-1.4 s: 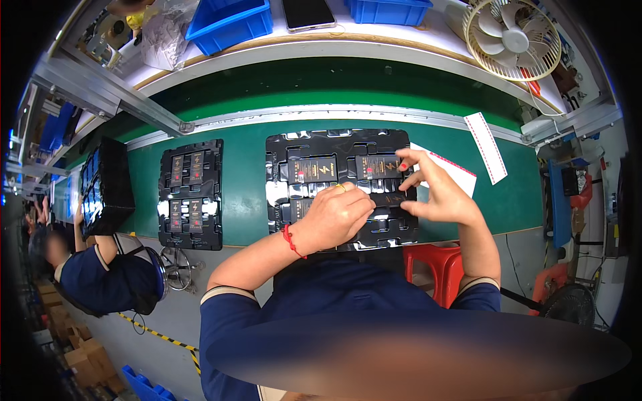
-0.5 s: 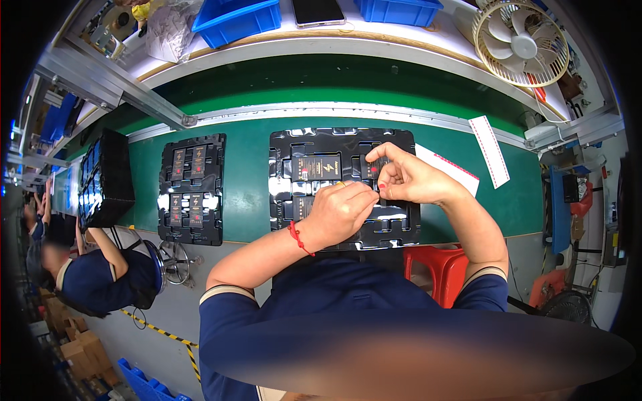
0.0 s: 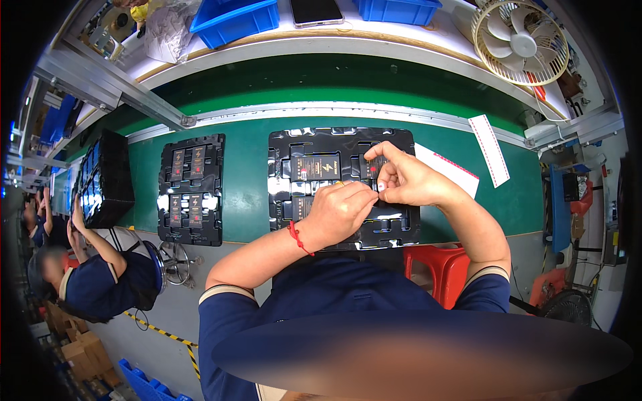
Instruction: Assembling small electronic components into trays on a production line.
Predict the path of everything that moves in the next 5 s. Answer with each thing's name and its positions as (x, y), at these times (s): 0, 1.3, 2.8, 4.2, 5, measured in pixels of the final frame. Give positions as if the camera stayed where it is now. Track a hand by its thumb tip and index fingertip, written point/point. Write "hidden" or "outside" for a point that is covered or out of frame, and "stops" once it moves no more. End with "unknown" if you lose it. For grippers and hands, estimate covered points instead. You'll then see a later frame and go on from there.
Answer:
black battery with lightning logo: (387, 202) (389, 206) hidden (379, 212) (379, 212)
black battery with lightning logo: (306, 209) (306, 209) (321, 205) (323, 196) (316, 196)
left hand: (372, 201)/(374, 196) (372, 226)/(368, 218) (303, 224)/(301, 214) (302, 199)/(304, 192) (302, 200)/(303, 193)
right hand: (381, 196)/(366, 160) (430, 162)/(435, 149) (345, 214)/(310, 184) (312, 191)/(298, 157) (313, 198)/(316, 192)

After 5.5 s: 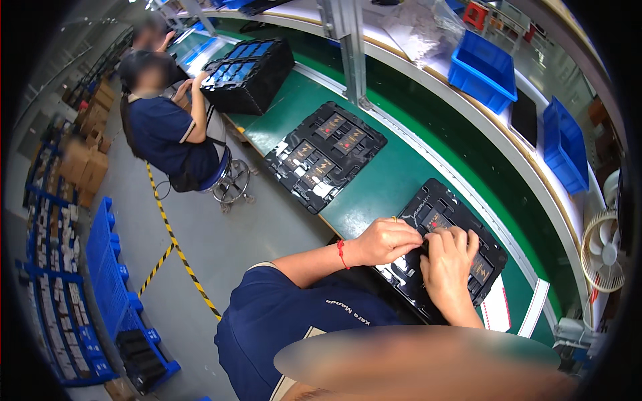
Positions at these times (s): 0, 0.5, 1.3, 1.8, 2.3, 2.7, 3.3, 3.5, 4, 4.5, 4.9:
black plastic battery tray: (441, 251) (440, 252) (441, 246) (345, 156) (324, 153) stops
black plastic battery tray: hidden hidden hidden (439, 250) (439, 247) (439, 245) (445, 241) (444, 243) (450, 241) (447, 246) (442, 255)
black battery with lightning logo: (455, 293) (455, 293) (462, 292) (380, 152) (317, 168) stops
black battery with lightning logo: (419, 244) (419, 256) (424, 253) (324, 166) (297, 151) stops
left hand: (414, 246)/(419, 241) (393, 231)/(394, 208) (411, 241)/(418, 208) (297, 170)/(291, 152) (300, 179)/(278, 173) (302, 177)/(274, 177) (413, 161)/(409, 160) (456, 229)/(444, 227) (297, 293)/(359, 336) (292, 298)/(325, 321) (291, 303)/(320, 323)
right hand: (427, 257)/(432, 242) (516, 260)/(518, 262) (507, 254)/(504, 252) (505, 254)/(502, 250) unknown

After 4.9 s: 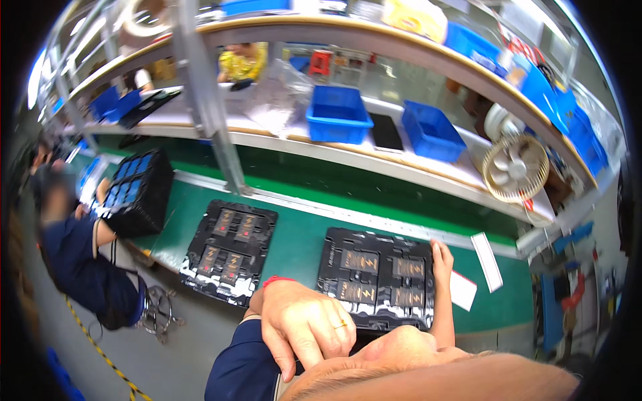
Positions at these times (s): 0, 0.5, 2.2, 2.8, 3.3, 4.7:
black battery with lightning logo: (359, 262) (359, 262) (363, 260) (366, 250) (362, 249) (361, 249)
left hand: (280, 377)/(315, 378) (311, 354)/(315, 356) (344, 268)/(353, 258) (357, 247)/(357, 242) (353, 247)/(354, 243) (352, 247)/(353, 243)
right hand: (435, 245)/(431, 242) (452, 272)/(455, 267) (408, 253)/(409, 243) (408, 240)/(410, 228) (359, 239)/(358, 227) (361, 247)/(365, 244)

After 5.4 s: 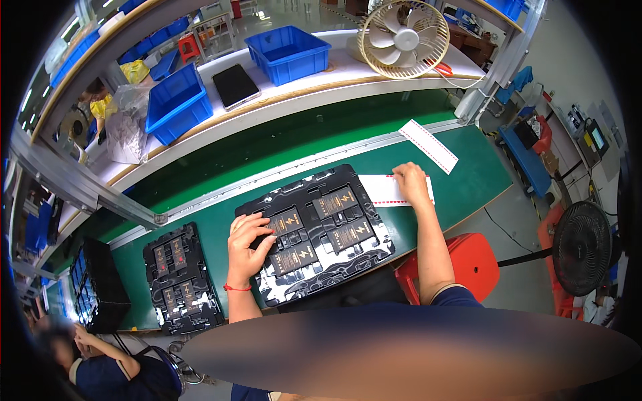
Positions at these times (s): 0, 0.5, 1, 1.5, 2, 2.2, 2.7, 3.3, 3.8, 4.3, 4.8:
black battery with lightning logo: (294, 258) (294, 258) (294, 258) (292, 255) (289, 248) (289, 248) (288, 250) (283, 253) (280, 257) (289, 263) (289, 263)
left hand: (274, 237)/(270, 232) (271, 234)/(269, 231) (264, 232)/(263, 230) (287, 270)/(283, 267) (280, 253)/(276, 249) (279, 253)/(278, 250) (279, 252)/(278, 250) (279, 255)/(278, 252) (276, 260)/(275, 258) (278, 271)/(262, 245) (268, 276)/(248, 251)
right hand: (395, 174)/(394, 168) (392, 180)/(393, 179) (337, 219)/(315, 204) (318, 251)/(269, 235) (282, 231)/(262, 201) (279, 242)/(260, 215) (283, 245)/(263, 216) (281, 241)/(272, 232) (287, 255)/(288, 249) (349, 223)/(357, 179) (338, 232)/(345, 186)

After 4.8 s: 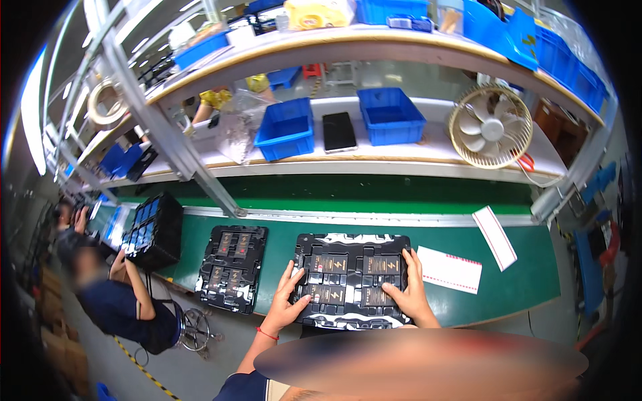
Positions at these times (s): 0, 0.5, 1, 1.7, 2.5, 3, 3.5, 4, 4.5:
left hand: (308, 297)/(302, 270) (277, 294)/(277, 293) (274, 293)/(274, 293) (278, 286)/(277, 281) (257, 287)/(255, 280) (365, 272)/(378, 253) (368, 276)/(387, 255) (372, 254)/(371, 250) (371, 254)/(373, 250)
right hand: (383, 288)/(406, 251) (392, 284)/(407, 252) (389, 284)/(400, 255) (448, 268)/(455, 265) (448, 259)/(447, 254) (445, 263)/(445, 259) (453, 265)/(455, 265) (395, 235)/(395, 234) (380, 246)/(375, 231)

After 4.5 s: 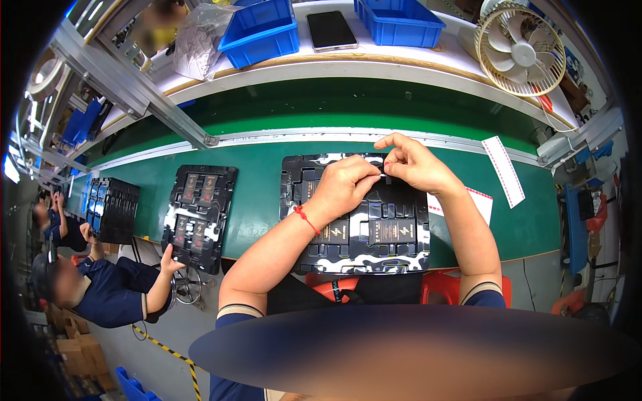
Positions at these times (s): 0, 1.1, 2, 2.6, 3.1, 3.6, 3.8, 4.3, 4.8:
black battery with lightning logo: (395, 180) (394, 182) (381, 182) (393, 189) (396, 191) (388, 191) stops
left hand: (375, 178)/(377, 173) (374, 178)/(377, 173) (370, 178)/(366, 176) (374, 199)/(375, 189) (377, 200)/(379, 191) (370, 175)/(366, 172) (373, 200)/(371, 194) (375, 246)/(374, 236) (379, 223)/(377, 220)
right hand: (385, 168)/(378, 150) (390, 167)/(387, 145) (380, 176)/(382, 172) (470, 187)/(470, 184) (459, 193)/(459, 193) (446, 210)/(448, 201) (418, 236)/(400, 206) (417, 239)/(387, 196) (396, 198)/(388, 167)

